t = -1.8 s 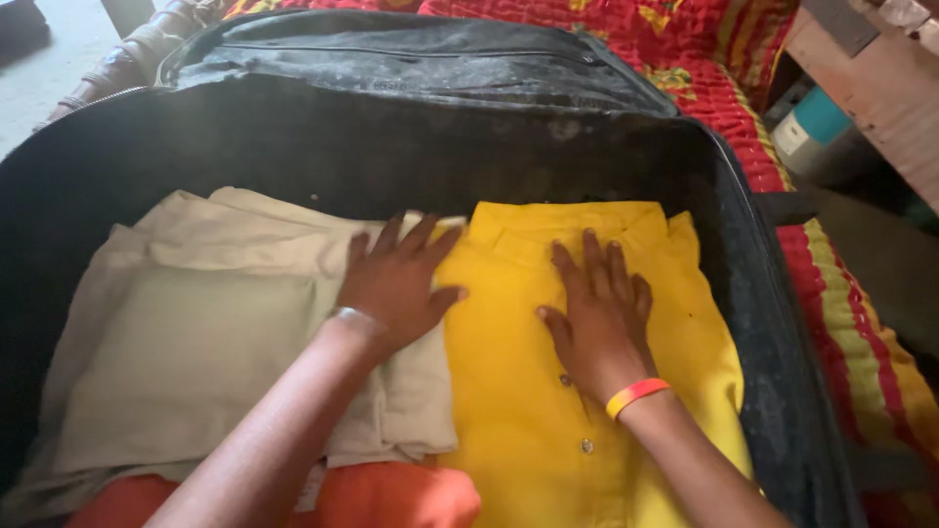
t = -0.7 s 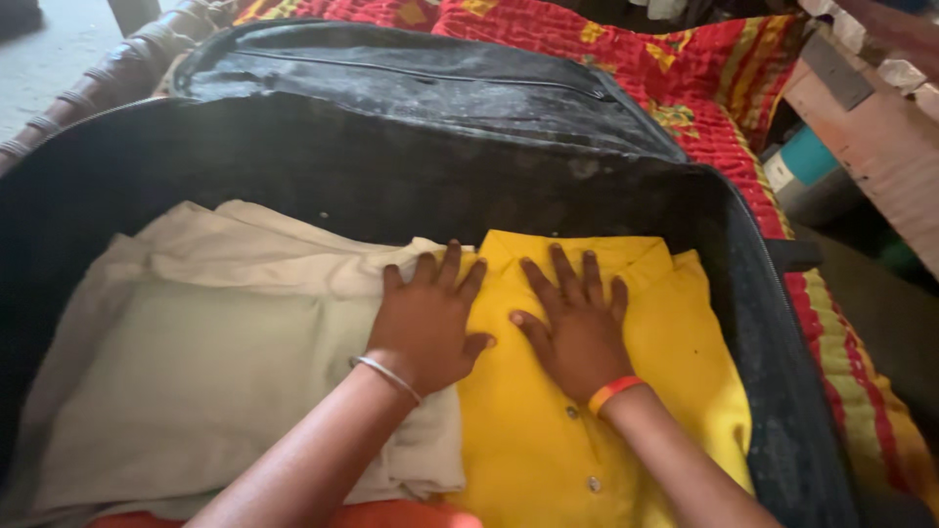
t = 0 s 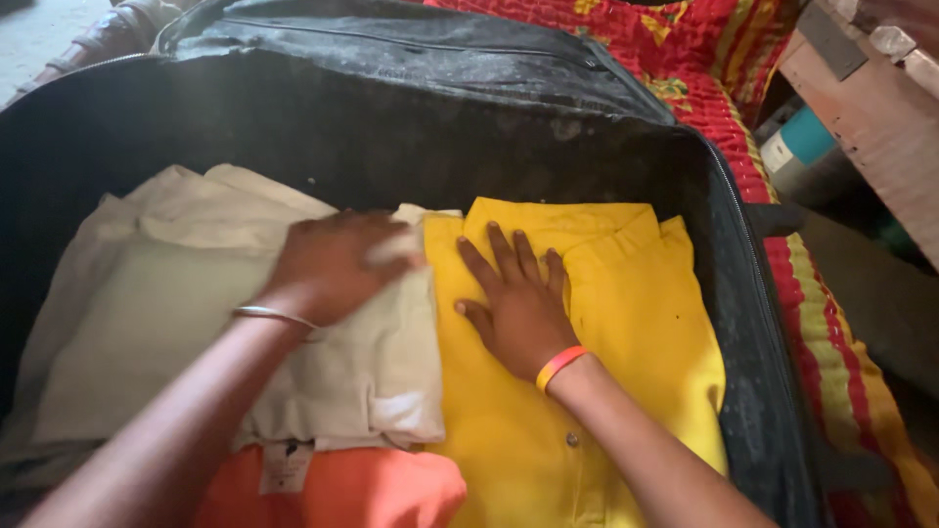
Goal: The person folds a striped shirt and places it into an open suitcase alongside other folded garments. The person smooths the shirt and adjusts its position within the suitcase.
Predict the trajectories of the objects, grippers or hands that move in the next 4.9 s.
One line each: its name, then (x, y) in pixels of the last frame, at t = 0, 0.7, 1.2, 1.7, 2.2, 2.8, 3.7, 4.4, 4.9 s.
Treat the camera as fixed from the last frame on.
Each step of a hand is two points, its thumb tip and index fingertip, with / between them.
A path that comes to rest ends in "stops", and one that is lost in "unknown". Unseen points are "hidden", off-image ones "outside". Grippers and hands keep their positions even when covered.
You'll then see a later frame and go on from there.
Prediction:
left hand: (420, 262)/(407, 224) (337, 261)/(327, 218) (309, 252)/(278, 213) (283, 240)/(252, 201) (342, 252)/(330, 205) (321, 244)/(303, 206) (383, 334)/(374, 260) (352, 415)/(355, 372) (225, 476)/(193, 389)
right hand: (464, 306)/(466, 244) (466, 302)/(468, 238) (412, 345)/(396, 279) (414, 341)/(400, 275) (359, 260)/(350, 211) (358, 269)/(368, 223) (392, 354)/(388, 280) (361, 379)/(323, 326) (214, 480)/(141, 398)

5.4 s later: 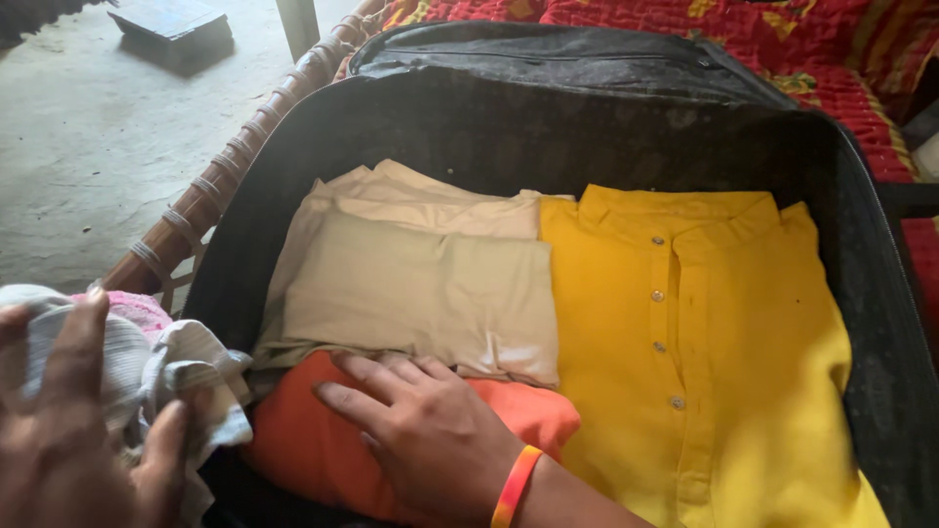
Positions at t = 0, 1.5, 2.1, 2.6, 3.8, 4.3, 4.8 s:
grey and white striped shirt: (125, 374) (500, 314) (561, 181) (568, 295) (524, 296) (537, 302) (517, 341)
left hand: (182, 402)/(95, 294) (377, 373)/(321, 267) (375, 191)/(356, 93) (452, 389)/(487, 329) (414, 282)/(406, 262) (465, 405)/(509, 365) (468, 371)/(449, 400)
right hand: (371, 441)/(324, 389) (672, 217)/(713, 185) (796, 188)/(799, 153) (737, 214)/(738, 185) (712, 245)/(741, 233) (754, 195)/(728, 224) (637, 314)/(657, 322)

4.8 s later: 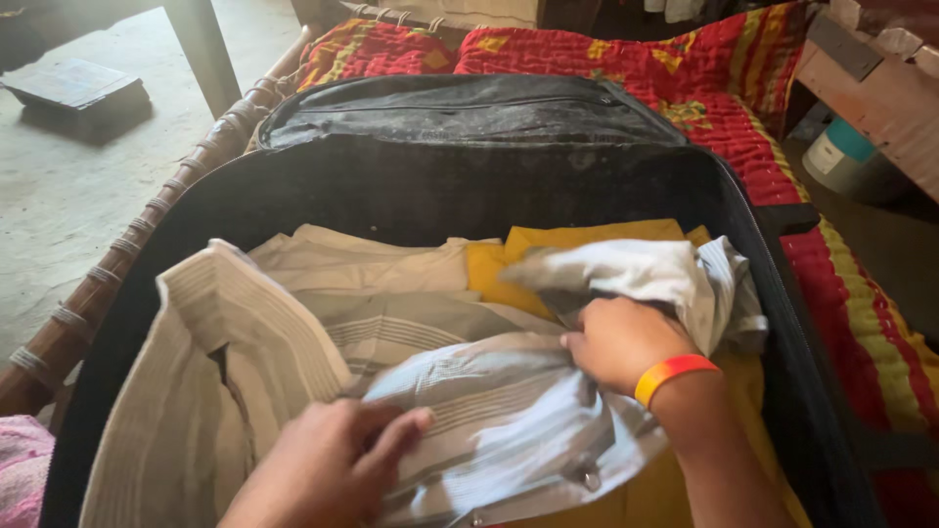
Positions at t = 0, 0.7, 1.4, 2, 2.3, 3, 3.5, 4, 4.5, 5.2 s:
grey and white striped shirt: (448, 389) (450, 386) (439, 368) (461, 353) (447, 357) (487, 322) (453, 336) (391, 332) (454, 350) (474, 355)
left hand: (406, 424)/(392, 456) (376, 375)/(347, 312) (343, 298)/(331, 260) (227, 302)/(263, 271) (195, 228)/(205, 199) (187, 237)/(188, 203) (231, 283)/(273, 248) (136, 265)/(163, 265) (267, 269)/(294, 289) (434, 300)/(433, 274)
right hand: (566, 340)/(588, 344) (522, 352)/(524, 298) (514, 331)/(537, 277) (254, 464)/(276, 350) (199, 509)/(177, 443) (397, 318)/(423, 263) (316, 360)/(298, 322) (306, 413)/(307, 337) (320, 442)/(295, 392) (553, 246)/(560, 213)

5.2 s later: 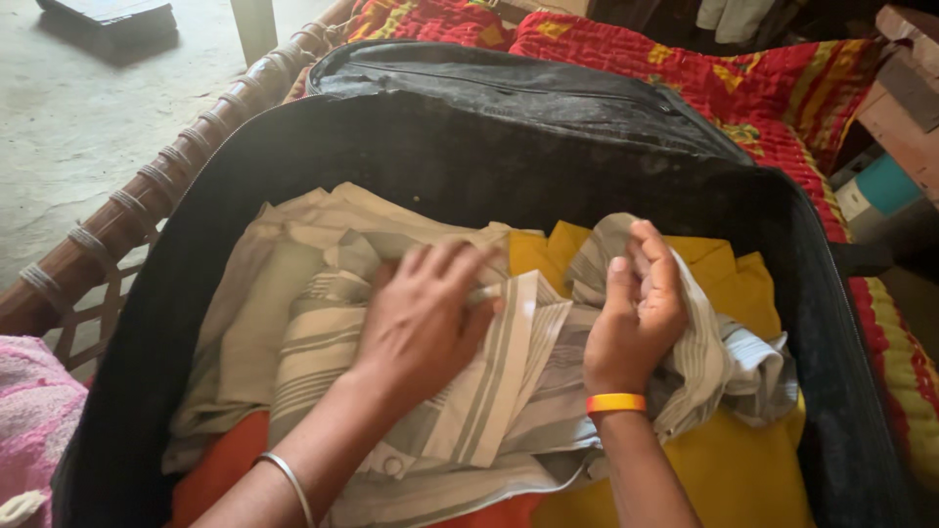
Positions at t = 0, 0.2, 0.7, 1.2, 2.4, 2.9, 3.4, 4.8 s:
grey and white striped shirt: (514, 359) (516, 359) (498, 361) (472, 330) (473, 360) (467, 346) (462, 355) (472, 352)
left hand: (484, 295)/(484, 267) (493, 305)/(480, 262) (405, 277)/(342, 229) (407, 237)/(405, 154) (509, 342)/(500, 269) (544, 381)/(550, 316) (534, 387)/(536, 316) (518, 378)/(529, 320)
right hand: (615, 261)/(628, 227) (573, 270)/(572, 253) (524, 282)/(532, 276) (485, 286)/(517, 238) (752, 275)/(772, 267) (562, 310)/(569, 255) (655, 289)/(687, 257) (633, 315)/(661, 277)

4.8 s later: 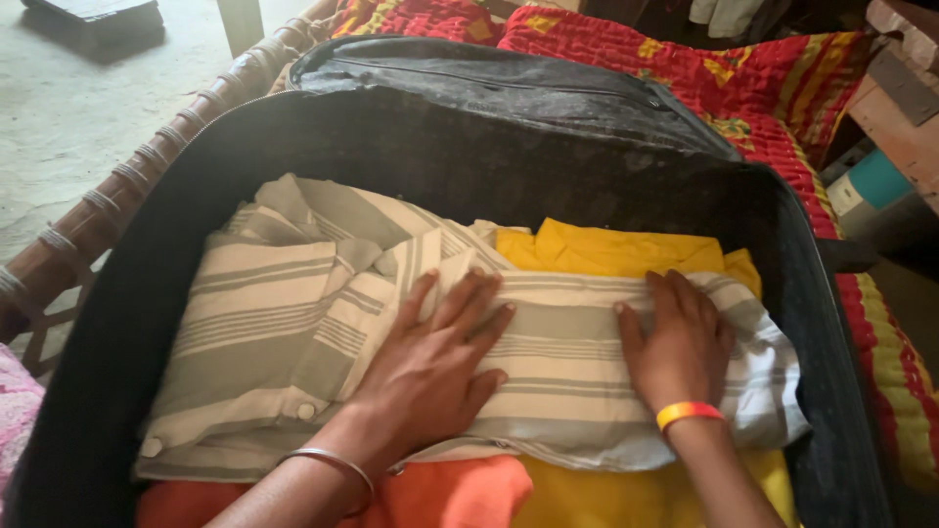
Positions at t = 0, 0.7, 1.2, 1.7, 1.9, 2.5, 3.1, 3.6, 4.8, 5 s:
left hand: (500, 376)/(512, 317) (507, 390)/(532, 342) (486, 357)/(485, 279) (464, 333)/(479, 291) (464, 335)/(479, 291) (475, 349)/(481, 277) (464, 348)/(477, 290) (464, 354)/(485, 287) (468, 340)/(473, 262) (521, 394)/(530, 304)
right hand: (620, 310)/(649, 272) (609, 304)/(646, 264) (548, 323)/(575, 272) (501, 353)/(494, 335) (508, 349)/(501, 324) (496, 346)/(513, 286) (499, 347)/(515, 287) (560, 310)/(596, 265) (575, 321)/(620, 275) (564, 322)/(585, 268)

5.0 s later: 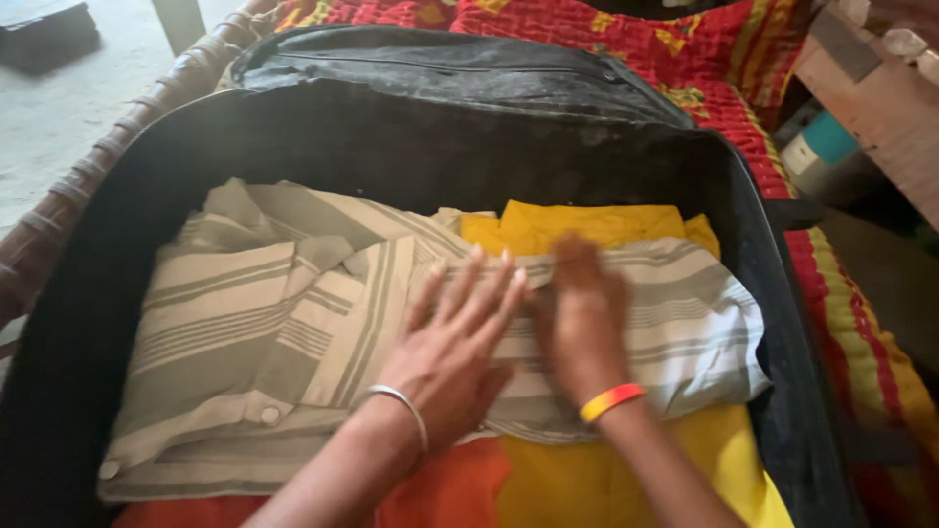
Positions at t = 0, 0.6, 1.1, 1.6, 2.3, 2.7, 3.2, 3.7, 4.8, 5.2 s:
grey and white striped shirt: (425, 337) (424, 339) (437, 345) (417, 354) (417, 348) (400, 349) (423, 339) (434, 340) (440, 337) (425, 340)
left hand: (503, 371)/(505, 282) (513, 368)/(518, 309) (551, 364)/(539, 292) (523, 364)/(512, 282) (511, 347)/(502, 277) (507, 347)/(479, 250) (487, 338)/(454, 243) (500, 358)/(496, 273) (485, 329)/(473, 257) (518, 364)/(503, 288)
right hand: (541, 299)/(558, 245) (574, 293)/(603, 251) (569, 331)/(556, 270) (519, 339)/(521, 282) (513, 336)/(516, 283) (532, 301)/(563, 245) (519, 314)/(542, 262) (501, 340)/(502, 281) (598, 286)/(634, 244) (526, 327)/(532, 271)

